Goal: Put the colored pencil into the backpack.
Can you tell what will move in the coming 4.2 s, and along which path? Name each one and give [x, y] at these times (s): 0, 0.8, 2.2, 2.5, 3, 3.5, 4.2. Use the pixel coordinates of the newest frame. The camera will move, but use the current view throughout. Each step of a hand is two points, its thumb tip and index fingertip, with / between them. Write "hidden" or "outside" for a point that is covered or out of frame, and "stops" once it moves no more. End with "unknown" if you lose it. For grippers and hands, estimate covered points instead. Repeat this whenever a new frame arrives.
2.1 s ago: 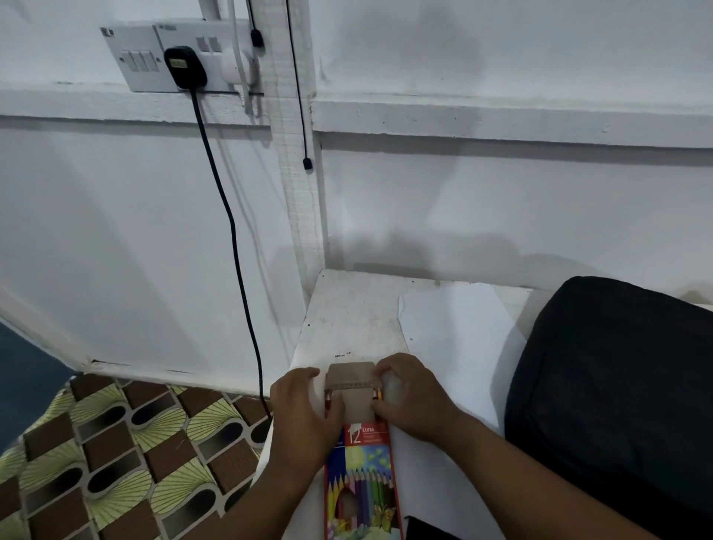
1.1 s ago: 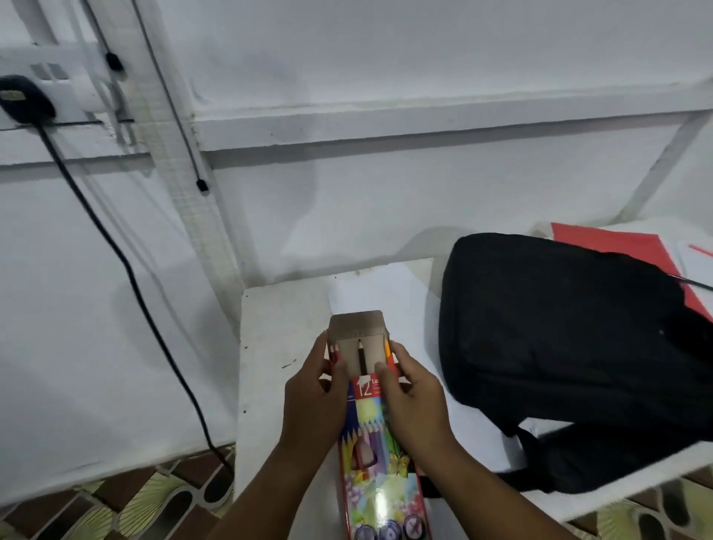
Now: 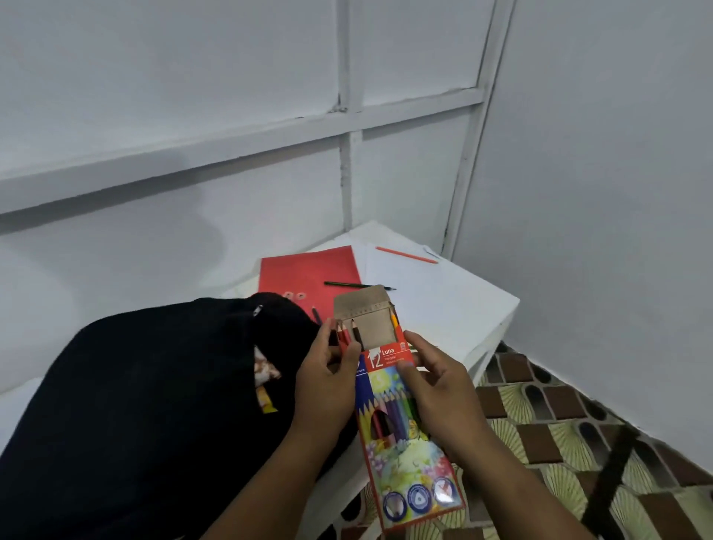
colored pencil box: [396, 412] [443, 321] [437, 303] stops
dark green pencil: [360, 286] [360, 286] [368, 269] [369, 251] [391, 268] [392, 266] [394, 272]
coral pink pencil: [407, 255] [407, 255] [401, 251] [404, 252] [408, 252] [429, 232] [407, 260]
left hand: [355, 342]/[336, 312] [421, 301]/[410, 273] [372, 268]/[377, 264] [358, 241]/[363, 236] [389, 260]/[363, 242] [405, 263]/[378, 247] [396, 267]/[388, 261]
right hand: [402, 358]/[400, 332] [442, 292]/[436, 279] [427, 256]/[426, 258] [430, 254]/[424, 249] [428, 255]/[426, 250] [443, 229]/[439, 230] [409, 237]/[406, 230]

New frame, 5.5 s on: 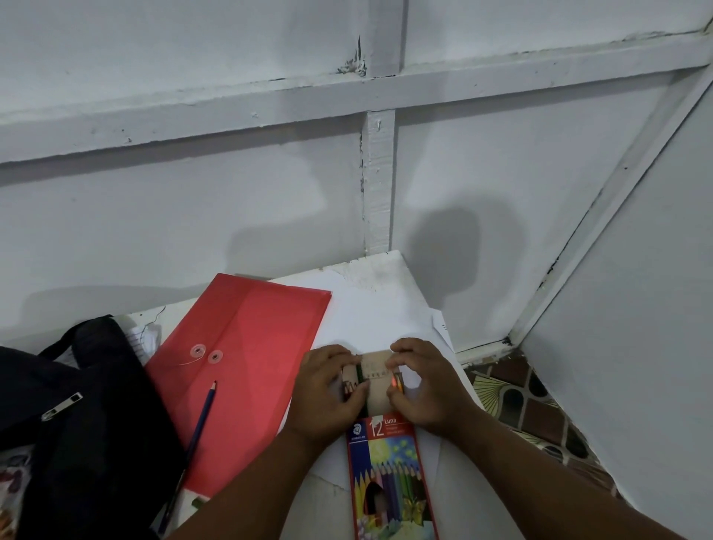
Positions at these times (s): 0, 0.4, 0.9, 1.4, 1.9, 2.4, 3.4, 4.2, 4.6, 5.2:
dark blue pencil: [194, 442] [194, 442] [194, 442] [200, 423] [186, 458] [169, 450] [278, 423] [333, 362] [357, 369] [365, 386]
green pencil: [199, 503] [199, 503] [199, 503] [199, 503] [199, 503] [242, 522] [397, 374] [430, 367] [403, 356] [396, 365]
left hand: [366, 381]/[360, 363] [368, 388]/[362, 378] [327, 351]/[335, 345] [217, 436]/[206, 405] [199, 416]/[201, 403] [173, 409]/[180, 392] [287, 398]/[297, 368] [341, 371]/[322, 335] [370, 385]/[349, 342] [376, 401]/[362, 362]
right hand: [388, 390]/[387, 367] [389, 387]/[390, 376] [384, 388]/[392, 364] [339, 414]/[338, 394] [267, 503]/[267, 488] [248, 535]/[267, 527] [398, 372]/[383, 369] [418, 369]/[427, 339] [388, 358]/[404, 320] [385, 376]/[393, 341]

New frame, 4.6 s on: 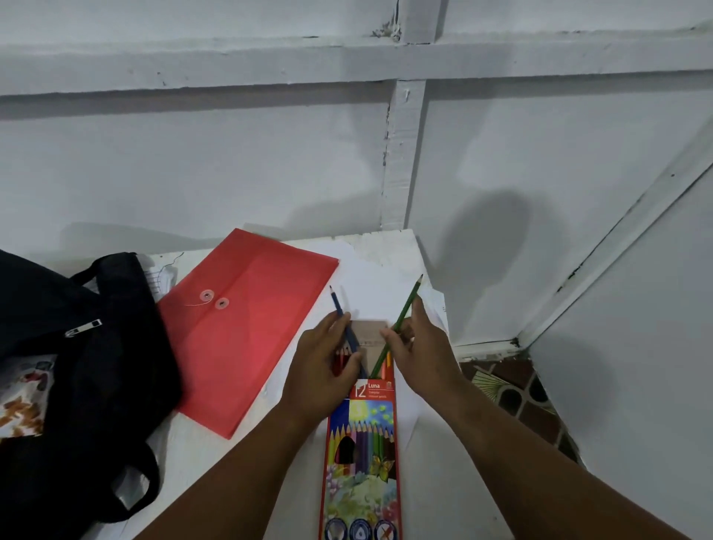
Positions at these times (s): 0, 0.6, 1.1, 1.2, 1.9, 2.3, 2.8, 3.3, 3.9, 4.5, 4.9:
black backpack: [61, 384] [61, 384] [61, 384] [61, 384] [61, 384] [61, 384] [61, 384] [61, 384] [44, 400] [64, 407] [61, 404]
dark blue pencil: [349, 332] [355, 349] [356, 354] [357, 354] [361, 365] [357, 363] hidden hidden hidden hidden hidden
green pencil: [397, 327] [389, 336] [380, 348] [381, 351] [381, 363] [380, 363] hidden hidden hidden hidden hidden
left hand: [360, 349]/[346, 306] [363, 364]/[357, 327] [361, 360]/[354, 320] [362, 363]/[355, 324] [362, 365]/[364, 339] [364, 365]/[362, 343] [364, 364]/[360, 336] [204, 408]/[205, 380] outside outside outside
right hand: [381, 327]/[403, 294] [377, 345]/[390, 313] [377, 361]/[377, 332] [377, 355]/[378, 337] [379, 362]/[377, 341] [376, 364]/[377, 349] [374, 362]/[376, 350] [285, 383]/[282, 372] [86, 395]/[138, 371] outside/[18, 274] outside/[3, 267]

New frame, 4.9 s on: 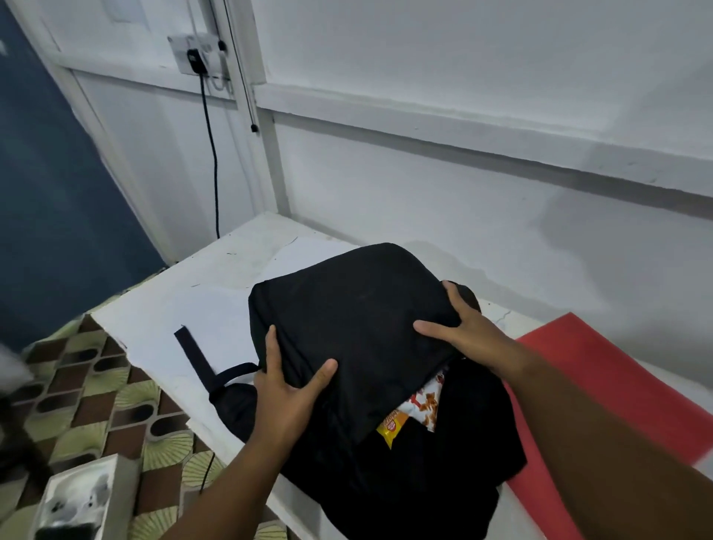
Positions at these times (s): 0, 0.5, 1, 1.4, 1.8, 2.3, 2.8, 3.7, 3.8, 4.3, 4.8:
black backpack: [379, 384] [377, 381] [370, 332] [296, 276] [248, 286] [257, 307] [249, 306] [236, 283] stops
black pencil: hidden hidden hidden [375, 348] [375, 348] [375, 348] [375, 348] [375, 348] [375, 348] [355, 355] [351, 364]
blue pencil: hidden hidden hidden hidden hidden hidden hidden [385, 454] [385, 454] [405, 469] [432, 476]
left hand: [338, 364]/[276, 319] [345, 361]/[311, 329] [296, 269]/[264, 241] [200, 179]/[191, 159] [178, 205]/[186, 188] [193, 246]/[204, 224] [198, 245]/[203, 223] [338, 339]/[354, 322] [355, 355]/[370, 338] [357, 359]/[366, 363] [357, 360]/[358, 375]
right hand: [411, 323]/[436, 278] [409, 332]/[424, 287] [378, 257]/[394, 219] [277, 183]/[307, 160] [239, 222]/[284, 202] [246, 270]/[291, 252] [212, 281]/[277, 251] [389, 361]/[390, 345] [416, 385]/[411, 365] [436, 473]/[431, 442] [462, 511]/[451, 511]

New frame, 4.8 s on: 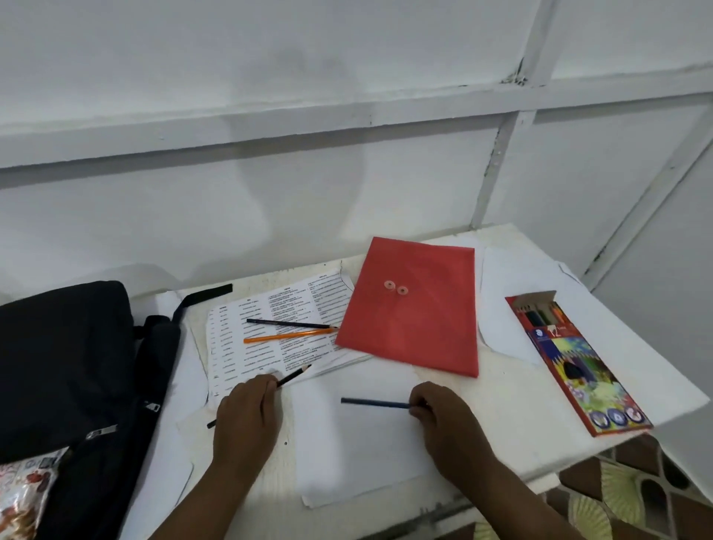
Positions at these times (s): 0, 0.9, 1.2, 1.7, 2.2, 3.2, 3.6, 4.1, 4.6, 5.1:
black pencil: [261, 395] [457, 289] [505, 283] [508, 287] [521, 300] [526, 308] [530, 316] hidden hidden hidden
blue pencil: [390, 404] [617, 310] [662, 282] [599, 272] [557, 289] [547, 302] [546, 308] [547, 314] [548, 315] hidden
left hand: [268, 384]/[276, 396] [469, 294]/[482, 280] [521, 277]/[517, 261] [525, 282]/[515, 268] [541, 300]/[525, 283] [540, 307]/[523, 288] [538, 307]/[525, 294] [538, 307]/[532, 298] [534, 300]/[528, 298] [510, 289]/[515, 279]
right hand: [416, 408]/[413, 414] [601, 326]/[590, 314] [641, 287]/[636, 278] [584, 271]/[578, 264] [542, 300]/[543, 279] [551, 300]/[537, 288] [546, 298]/[536, 291] [549, 304]/[542, 304] [554, 297]/[546, 299] [544, 297]/[552, 303]

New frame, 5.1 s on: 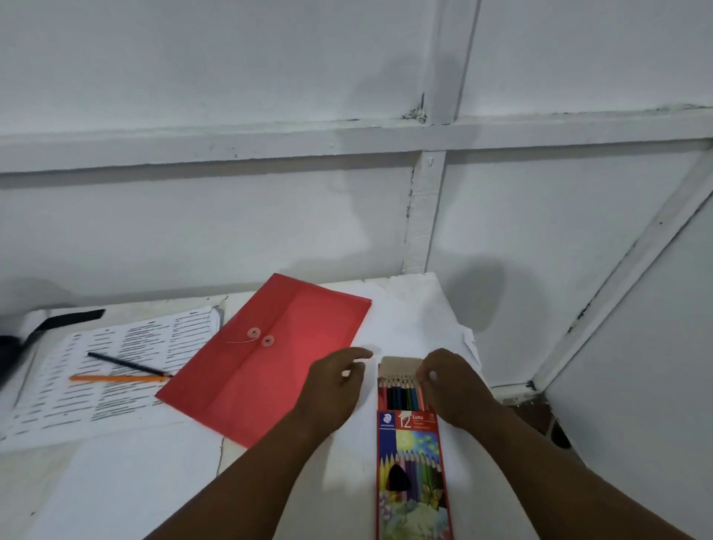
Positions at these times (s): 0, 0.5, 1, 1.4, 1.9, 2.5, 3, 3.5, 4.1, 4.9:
orange pencil: [120, 379] [120, 379] [116, 394] [97, 376] [107, 377] [268, 340] [372, 357] [385, 364] [394, 369] [397, 370]
dark brown pencil: [129, 364] [129, 364] [129, 364] [131, 364] [197, 350] [356, 369] [475, 374] [442, 356] [420, 373] [408, 375]
left hand: [359, 362]/[371, 351] [162, 387]/[179, 375] [85, 394]/[97, 396] [51, 377]/[69, 389] [77, 375]/[75, 398] [248, 362]/[258, 371] [378, 369]/[377, 352] [398, 376]/[386, 347] [400, 390]/[399, 373] [404, 394]/[403, 378]
right hand: [419, 374]/[426, 383] [253, 379]/[246, 373] [182, 381]/[177, 371] [163, 381]/[164, 377] [238, 332]/[241, 329] [372, 330]/[375, 309] [482, 352]/[486, 335] [434, 346]/[456, 324] [411, 373]/[423, 348] [413, 385]/[410, 359]

